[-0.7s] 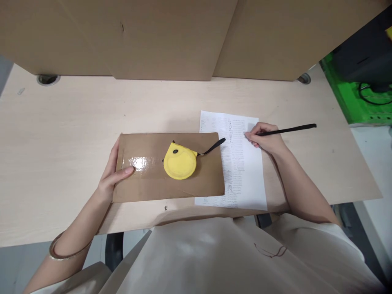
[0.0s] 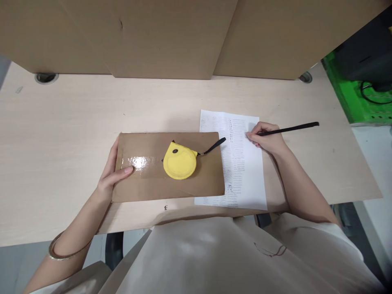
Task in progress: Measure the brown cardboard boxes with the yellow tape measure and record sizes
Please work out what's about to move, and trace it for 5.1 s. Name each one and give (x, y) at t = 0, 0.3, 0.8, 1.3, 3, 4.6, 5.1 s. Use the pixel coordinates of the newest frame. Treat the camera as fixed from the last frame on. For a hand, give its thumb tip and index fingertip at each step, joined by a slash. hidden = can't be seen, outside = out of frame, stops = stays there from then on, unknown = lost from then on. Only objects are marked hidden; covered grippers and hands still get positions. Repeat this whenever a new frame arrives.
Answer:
small brown cardboard box: (168, 167) (168, 167) (168, 167) (168, 167) (173, 164) hidden (174, 158)
yellow tape measure: (180, 162) (180, 162) (180, 162) (180, 162) (233, 143) (165, 83) (189, 88)
black pen: (286, 130) (287, 129) (288, 130) (258, 121) hidden (210, 156) (210, 156)
left hand: (134, 164)/(125, 133) (134, 164)/(125, 133) (134, 163)/(123, 132) (133, 165)/(126, 132) (119, 145)/(120, 138) unknown
right hand: (240, 135)/(255, 137) (241, 135)/(256, 137) (244, 135)/(256, 137) (239, 131)/(258, 144) (223, 139)/(221, 144) (137, 57)/(171, 85) (172, 59)/(194, 88)

